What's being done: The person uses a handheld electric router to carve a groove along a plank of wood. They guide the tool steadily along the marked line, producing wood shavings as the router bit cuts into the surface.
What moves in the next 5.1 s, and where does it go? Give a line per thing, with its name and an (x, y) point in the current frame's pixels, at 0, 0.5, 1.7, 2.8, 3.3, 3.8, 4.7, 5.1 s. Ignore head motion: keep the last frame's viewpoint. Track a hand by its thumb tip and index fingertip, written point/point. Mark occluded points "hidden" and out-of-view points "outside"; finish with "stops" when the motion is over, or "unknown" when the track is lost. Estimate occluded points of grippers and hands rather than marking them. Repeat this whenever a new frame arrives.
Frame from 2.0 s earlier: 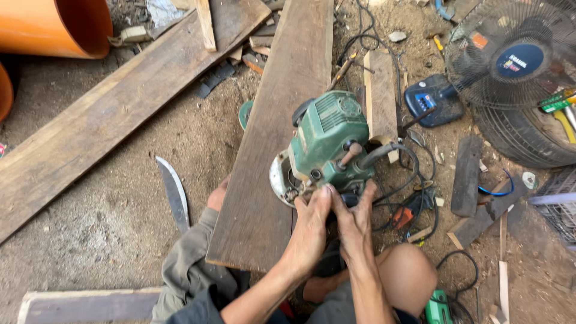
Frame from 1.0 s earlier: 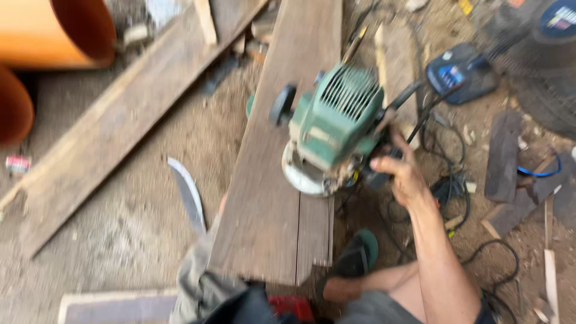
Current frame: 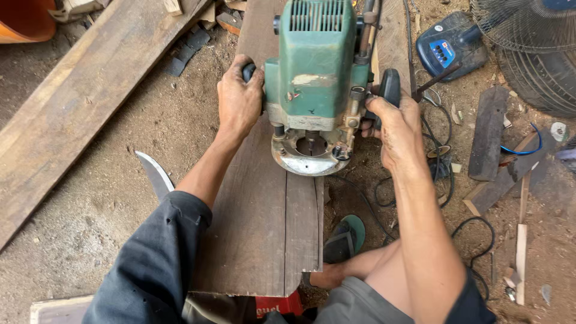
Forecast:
green electric router: (315, 81) (318, 96) (325, 86) (327, 90) (329, 91) (328, 96) stops
left hand: (261, 64)/(259, 70) (267, 71)/(257, 77) (266, 58)/(260, 51) (269, 57)/(260, 50) (269, 60)/(263, 56) (272, 62)/(264, 59) (271, 61)/(263, 57) (270, 63)/(261, 64)
right hand: (371, 103)/(367, 97) (366, 116)/(363, 107) (373, 97)/(378, 102) (375, 95)/(375, 98) (373, 98)/(374, 98) (374, 97)/(372, 98) (372, 100)/(373, 101) (371, 103)/(373, 104)

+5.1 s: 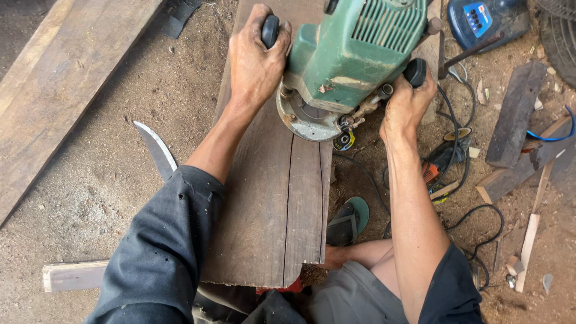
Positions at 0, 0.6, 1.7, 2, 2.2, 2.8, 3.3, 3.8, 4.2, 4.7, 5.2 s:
left hand: (285, 24)/(275, 24) (289, 26)/(272, 29) (290, 31)/(277, 32) (290, 32)/(276, 32) (290, 32)/(278, 32) (291, 33)/(277, 33) (290, 36)/(278, 37) (288, 39)/(277, 39) (287, 33)/(277, 31) (287, 28)/(274, 25) (285, 36)/(274, 35)
right hand: (395, 74)/(397, 75) (397, 75)/(398, 69) (399, 75)/(400, 71) (399, 78)/(399, 72) (398, 78)/(399, 69) (399, 81)/(400, 69) (396, 84)/(396, 73) (399, 86)/(401, 77) (399, 79)/(399, 78) (402, 73)/(403, 72) (396, 81)/(397, 75)

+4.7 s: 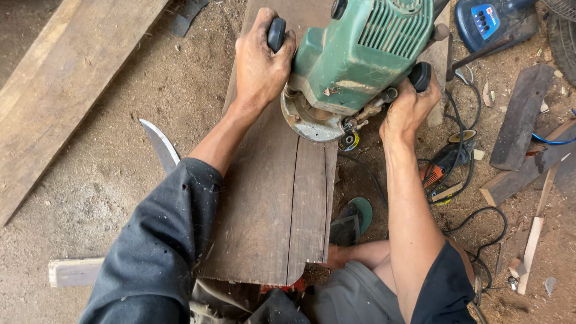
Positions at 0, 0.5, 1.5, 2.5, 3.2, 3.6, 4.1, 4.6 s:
left hand: (290, 31)/(276, 28) (287, 40)/(276, 38) (287, 29)/(281, 16) (284, 43)/(276, 41) (286, 32)/(279, 30) (288, 27)/(281, 20) (289, 26)/(281, 20) (284, 38)/(277, 29)
right hand: (403, 76)/(403, 76) (396, 85)/(398, 78) (397, 72)/(398, 70) (395, 84)/(396, 77) (394, 85)/(395, 84) (396, 77)/(399, 76) (399, 71)/(398, 68) (396, 78)/(396, 73)

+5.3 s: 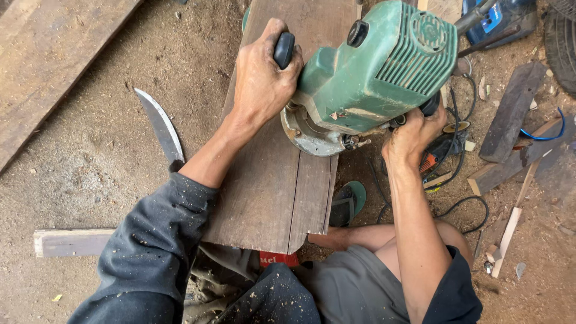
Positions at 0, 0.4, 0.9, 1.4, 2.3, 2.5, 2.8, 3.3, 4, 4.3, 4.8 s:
green electric router: (364, 86) (366, 86) (361, 81) (366, 78) (361, 85) (360, 84) (361, 86) (362, 99) (359, 101) (361, 96) (363, 88)
left hand: (297, 49)/(287, 44) (300, 50)/(290, 44) (296, 40)/(291, 32) (297, 41)/(292, 26) (298, 42)/(290, 36) (295, 44)/(291, 36) (298, 47)/(289, 45) (299, 60)/(291, 56) (299, 60)/(294, 58) (303, 55)/(296, 52) (306, 45)/(296, 39)
right hand: (407, 102)/(410, 89) (412, 109)/(415, 100) (407, 94)/(409, 90) (410, 97)/(414, 86) (405, 107)/(412, 94) (402, 105)/(410, 93) (407, 99)/(408, 94) (408, 110)/(409, 102) (405, 117)/(408, 109) (403, 116)/(407, 109) (408, 104)/(411, 99)

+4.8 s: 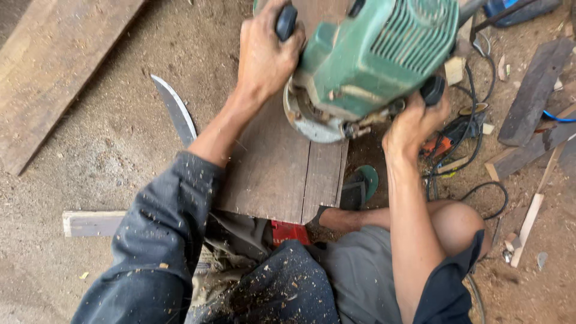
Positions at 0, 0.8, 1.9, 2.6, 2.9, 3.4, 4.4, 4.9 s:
green electric router: (363, 67) (363, 71) (374, 59) (366, 81) (365, 76) (369, 71) (377, 63) (382, 52)
right hand: (412, 84)/(415, 78) (408, 99)/(416, 89) (420, 83)/(422, 80) (412, 108)/(420, 90) (412, 100)/(420, 87) (416, 96)/(423, 87) (426, 86)/(431, 77) (434, 75)/(436, 67)

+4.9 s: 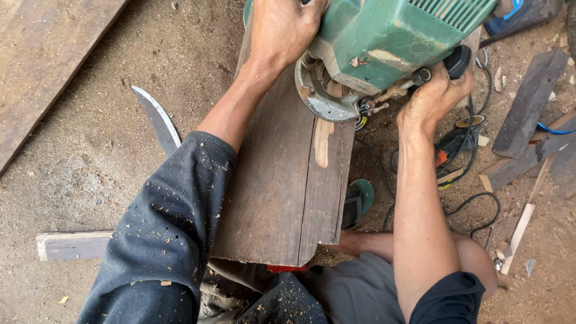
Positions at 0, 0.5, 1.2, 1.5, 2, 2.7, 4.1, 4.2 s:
green electric router: (385, 38) (386, 38) (386, 42) (386, 41) (386, 46) (391, 52) (391, 39) (391, 40)
right hand: (435, 59)/(437, 51) (435, 59)/(438, 48) (431, 62)/(438, 51) (431, 64)/(438, 49) (431, 73)/(438, 59) (436, 80)/(441, 67) (435, 67)/(442, 51) (435, 67)/(443, 51)

